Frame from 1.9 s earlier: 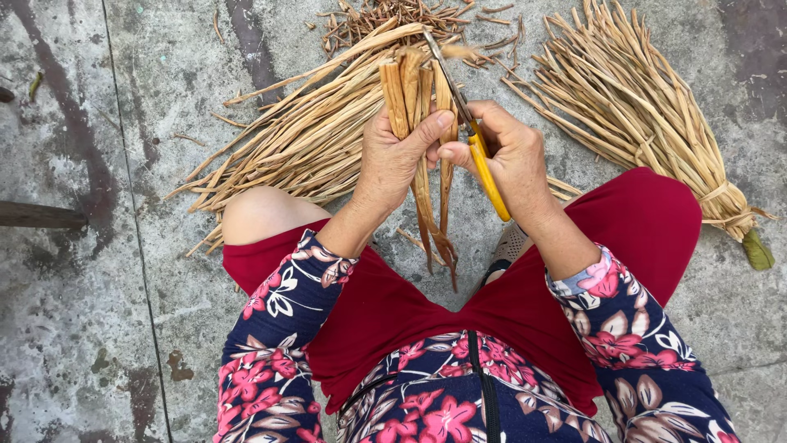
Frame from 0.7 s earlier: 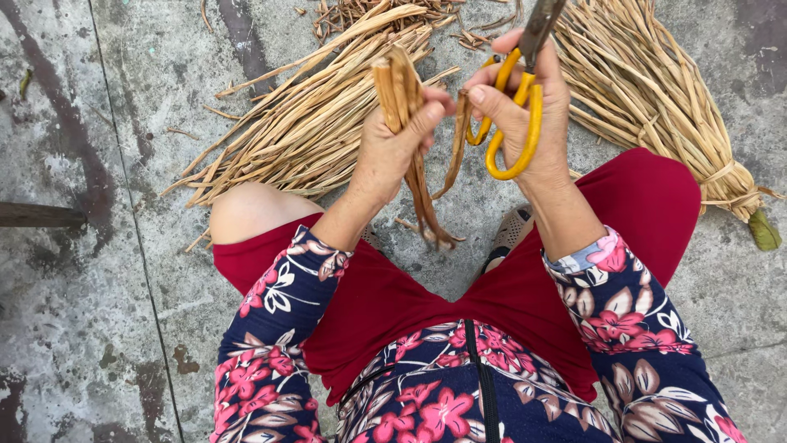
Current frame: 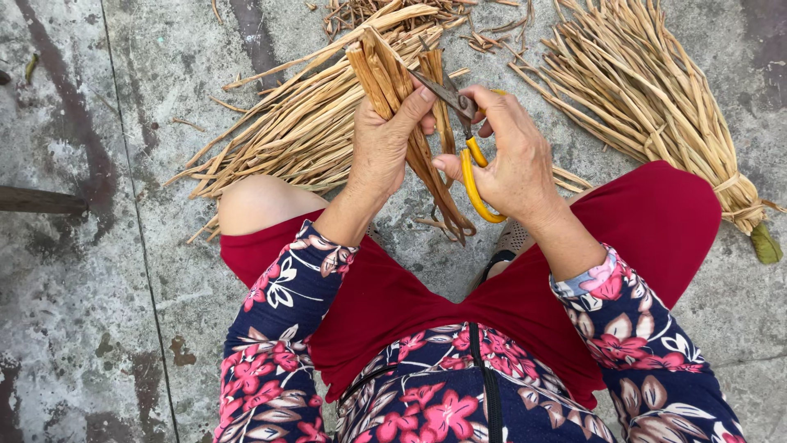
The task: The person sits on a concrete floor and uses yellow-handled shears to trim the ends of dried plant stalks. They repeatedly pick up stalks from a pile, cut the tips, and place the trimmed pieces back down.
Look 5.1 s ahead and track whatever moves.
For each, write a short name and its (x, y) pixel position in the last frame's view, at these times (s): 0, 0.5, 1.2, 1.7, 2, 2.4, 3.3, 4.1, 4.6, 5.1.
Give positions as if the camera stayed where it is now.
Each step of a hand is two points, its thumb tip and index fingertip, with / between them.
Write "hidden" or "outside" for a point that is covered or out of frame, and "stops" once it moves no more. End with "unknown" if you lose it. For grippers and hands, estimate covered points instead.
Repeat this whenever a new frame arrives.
yellow-handled shears: (469, 138) (465, 133) (519, 96) (563, 85) (570, 81) (536, 87) (471, 124) (513, 96) (544, 80) (492, 109)
small bunch of dried stalks: (412, 138) (416, 136) (438, 136) (466, 149) (425, 122) (461, 102) (420, 133) (437, 131) (436, 122) (421, 123)
left hand: (425, 93)/(425, 86) (427, 89)/(428, 84) (449, 95)/(460, 79) (490, 125)/(495, 83) (458, 91)/(455, 84) (489, 115)/(476, 83) (427, 78)/(430, 74) (468, 98)/(455, 63) (481, 126)/(461, 59) (440, 81)/(436, 72)
right hand: (430, 169)/(467, 89) (429, 162)/(465, 98) (476, 116)/(507, 70) (515, 95)/(542, 47) (523, 91)/(552, 45) (495, 97)/(525, 56) (428, 152)/(467, 93) (465, 106)/(500, 60) (494, 86)/(523, 48) (447, 128)/(479, 64)

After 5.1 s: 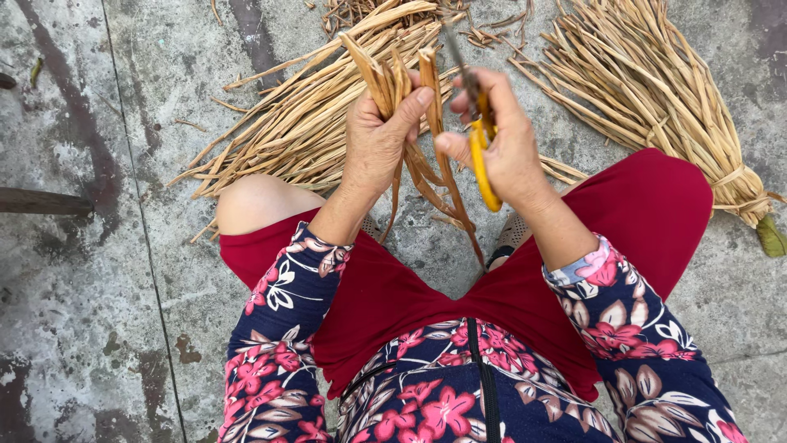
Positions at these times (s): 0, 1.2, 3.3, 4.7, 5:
yellow-handled shears: (477, 123) (499, 108) (710, 122) (624, 185) (706, 156)
small bunch of dried stalks: (408, 135) (409, 142) (706, 149) hidden hidden
small bunch of dried stalks: hidden hidden hidden (400, 142) (439, 88)
left hand: (426, 95)/(423, 85) (433, 120)/(435, 99) (432, 125)/(425, 90) (408, 133)/(406, 125) (456, 86)/(451, 81)
right hand: (433, 142)/(464, 78) (459, 135)/(484, 65) (661, 129)/(654, 104) (624, 191)/(631, 174) (691, 166)/(712, 151)

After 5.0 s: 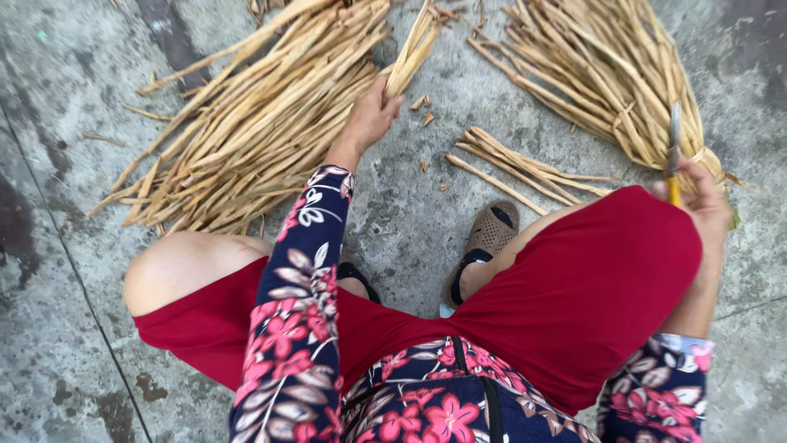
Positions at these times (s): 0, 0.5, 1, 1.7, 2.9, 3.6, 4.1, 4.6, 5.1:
yellow-handled shears: (673, 170) (662, 118) (532, 142) (503, 146) (411, 200) (406, 196) (428, 166) (477, 166) (501, 151)
small bunch of dried stalks: (384, 98) (388, 175) (363, 191) (396, 210) (337, 198) (331, 202) (337, 194) (365, 182) (359, 211)
left hand: (403, 96)/(397, 88) (401, 195)/(406, 172) (389, 201)/(396, 162) (427, 186)/(439, 164) (358, 156)/(353, 141) (344, 154)/(344, 147) (350, 156)/(362, 134) (392, 173)/(399, 134) (367, 157)/(390, 153)
right hand: (658, 181)/(679, 163) (607, 154)/(654, 56) (486, 174)/(504, 89) (458, 174)/(496, 81) (372, 234)/(399, 149) (366, 227)/(387, 158) (378, 190)/(402, 132) (410, 171)/(457, 127) (435, 159)/(478, 111)

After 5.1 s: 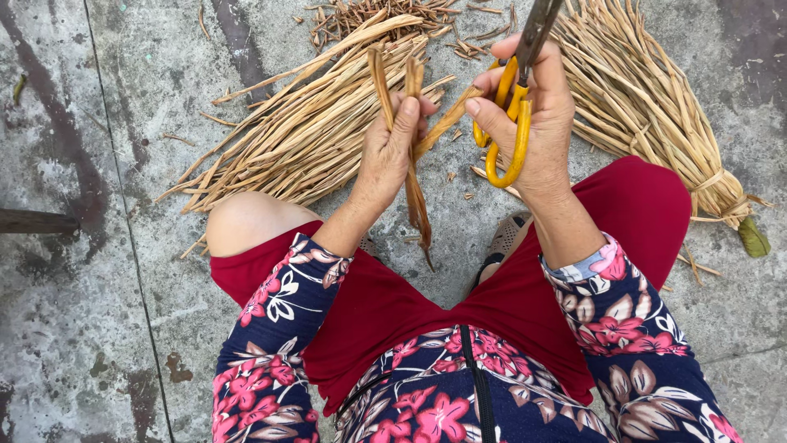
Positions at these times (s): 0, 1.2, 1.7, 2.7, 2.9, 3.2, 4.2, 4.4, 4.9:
yellow-handled shears: (518, 91) (438, 142) (467, 121) (496, 93) (491, 94) (471, 107) (446, 130) (467, 120) (488, 101)
small bunch of dried stalks: (407, 148) (391, 139) (394, 145) (402, 160) (407, 165) (398, 158) (392, 156) (395, 156) (411, 153)
left hand: (417, 105)/(433, 111) (399, 102)/(400, 100) (401, 102)/(413, 91) (426, 115)/(429, 108) (439, 130)/(437, 121) (422, 117)/(417, 105) (402, 106)/(402, 99) (412, 107)/(411, 96) (443, 134)/(432, 94)
right hand: (468, 101)/(501, 59) (400, 166)/(426, 114) (425, 131)/(446, 96) (457, 105)/(469, 63) (453, 107)/(465, 65) (427, 123)/(451, 72) (415, 143)/(430, 112) (423, 128)/(447, 91) (448, 116)/(466, 77)

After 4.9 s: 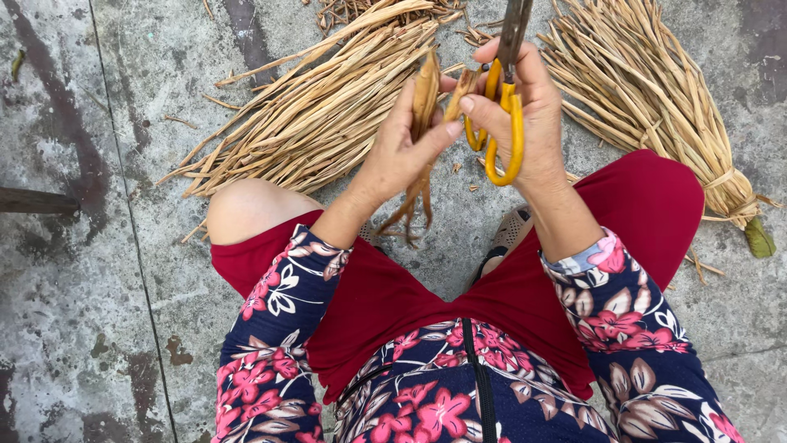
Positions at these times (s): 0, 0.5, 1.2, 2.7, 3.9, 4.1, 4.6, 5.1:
yellow-handled shears: (505, 89) (482, 99) (445, 126) (467, 86) hidden hidden (518, 136) (589, 155)
small bunch of dried stalks: (422, 141) (410, 144) (403, 139) (405, 135) (742, 167) outside (564, 160) (546, 163)
left hand: (455, 122)/(446, 80) (425, 98)/(423, 83) (409, 86)/(404, 83) (432, 102)/(413, 47) (369, 109)/(358, 71) (381, 115)/(375, 79) (390, 122)/(385, 87) (401, 109)/(398, 93)
right hand: (462, 104)/(483, 62) (438, 119)/(463, 67) (406, 149)/(434, 95) (435, 115)/(452, 61) (722, 120)/(750, 82) (714, 122)/(730, 84) (515, 139)/(515, 111) (568, 161)/(594, 142)

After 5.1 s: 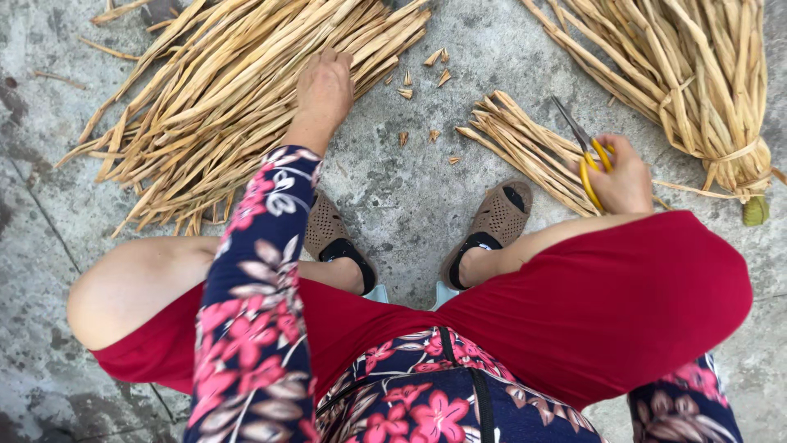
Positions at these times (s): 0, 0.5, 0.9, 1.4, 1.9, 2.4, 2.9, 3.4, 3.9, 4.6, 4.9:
yellow-handled shears: (588, 155) (621, 193) (743, 179) outside (539, 187) (562, 181) (525, 203) (441, 238) (432, 241) (476, 229) (492, 246)
small bunch of dried stalks: (322, 80) (323, 72) (268, 38) (271, 215) (315, 209) (411, 252) (374, 219) (361, 223) (356, 227) (365, 227) (402, 256)
left hand: (354, 81)/(349, 57) (345, 77)/(335, 58) (315, 16)/(313, 0) (323, 253)/(321, 188) (359, 232)/(371, 158) (456, 256)/(483, 197) (398, 195)/(396, 157) (379, 193)/(377, 157) (373, 195)/(371, 162) (385, 207)/(388, 161) (434, 256)/(440, 159)
right hand: (562, 161)/(597, 135) (614, 203)/(626, 175) (721, 191)/(752, 158) outside (531, 222)/(551, 130) (507, 223)/(583, 92) (456, 243)/(514, 126) (393, 265)/(442, 183) (388, 266)/(434, 190) (415, 241)/(457, 178) (432, 245)/(488, 202)

